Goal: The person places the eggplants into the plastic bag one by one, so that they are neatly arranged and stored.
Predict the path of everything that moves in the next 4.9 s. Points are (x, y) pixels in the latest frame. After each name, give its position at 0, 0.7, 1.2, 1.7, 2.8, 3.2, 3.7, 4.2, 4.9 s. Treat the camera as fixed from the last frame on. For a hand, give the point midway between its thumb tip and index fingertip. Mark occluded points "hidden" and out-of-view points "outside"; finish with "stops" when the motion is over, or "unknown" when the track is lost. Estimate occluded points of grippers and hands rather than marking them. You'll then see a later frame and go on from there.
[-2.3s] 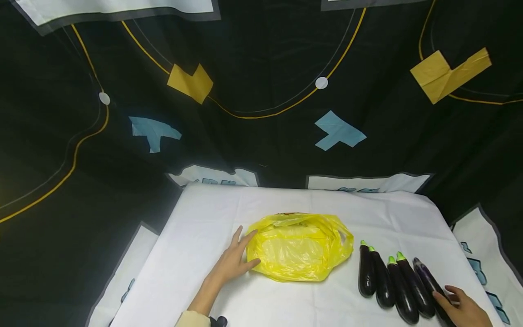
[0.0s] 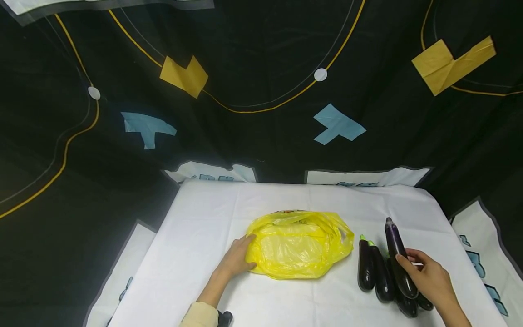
long eggplant with purple stem: (400, 259) (340, 246) (306, 244) (284, 246) (269, 250) stops
right hand: (394, 251) (332, 238) (300, 240) (280, 241) (265, 246) (267, 245) (268, 242) (299, 238) (399, 260)

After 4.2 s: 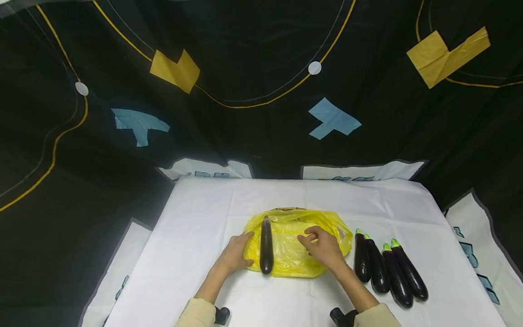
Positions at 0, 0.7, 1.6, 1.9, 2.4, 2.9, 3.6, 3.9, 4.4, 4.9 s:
eggplant with green stem: (410, 271) (410, 271) (408, 268) (410, 270) (410, 264) (391, 251) (340, 238) (318, 239) (298, 244) (288, 244)
right hand: (295, 234) (394, 253) (404, 269) (407, 269) (408, 264) (388, 250) (336, 237) (313, 238) (293, 243) (282, 244)

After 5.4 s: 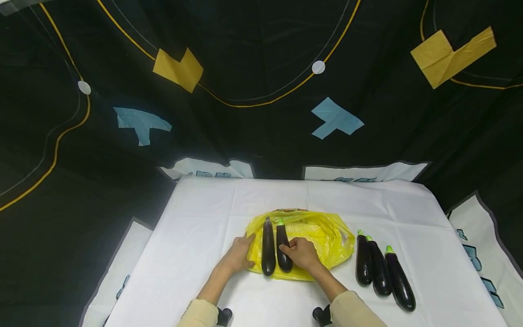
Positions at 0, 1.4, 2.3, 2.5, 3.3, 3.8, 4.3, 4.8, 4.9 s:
eggplant with green stem: (400, 279) (400, 279) (400, 279) (400, 279) (396, 277) (397, 274) (390, 266) (369, 255) (363, 251)
right hand: (278, 247) (285, 243) (369, 250) (389, 256) (391, 272) (393, 266) (386, 258) (366, 249) (362, 246)

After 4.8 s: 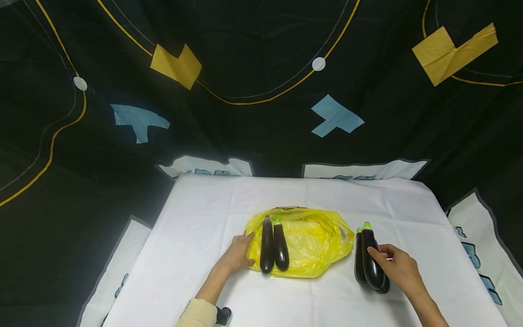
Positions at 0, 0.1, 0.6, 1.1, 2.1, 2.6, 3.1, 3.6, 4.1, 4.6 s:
eggplant with green stem: (372, 256) (367, 252) (340, 243) (319, 244) (295, 248) stops
right hand: (366, 247) (361, 244) (334, 237) (312, 239) (288, 244) (288, 245) (288, 245) (292, 242) (321, 240) (381, 257)

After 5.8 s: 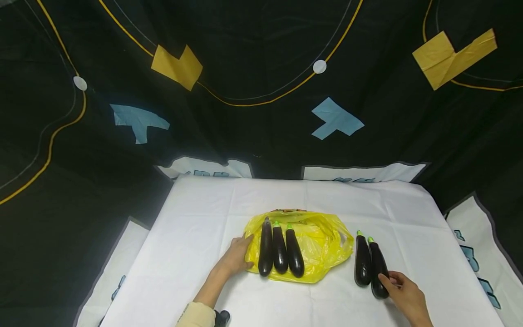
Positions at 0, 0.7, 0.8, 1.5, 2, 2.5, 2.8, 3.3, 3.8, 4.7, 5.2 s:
eggplant with green stem: (378, 268) (381, 266) (380, 264) (359, 246) (341, 243) (329, 245) (324, 246) (319, 247) (314, 247) (308, 250) (307, 251)
right hand: (377, 271) (380, 269) (379, 267) (357, 250) (339, 246) (326, 248) (321, 249) (317, 250) (312, 251) (305, 253) (304, 255)

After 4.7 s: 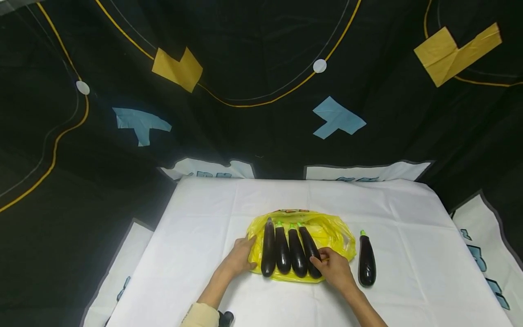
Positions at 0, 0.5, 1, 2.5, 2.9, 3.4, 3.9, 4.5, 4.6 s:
right hand: (308, 254) (307, 256) (305, 256) (338, 250) (370, 252) (363, 256) (360, 257) (363, 257) (364, 257)

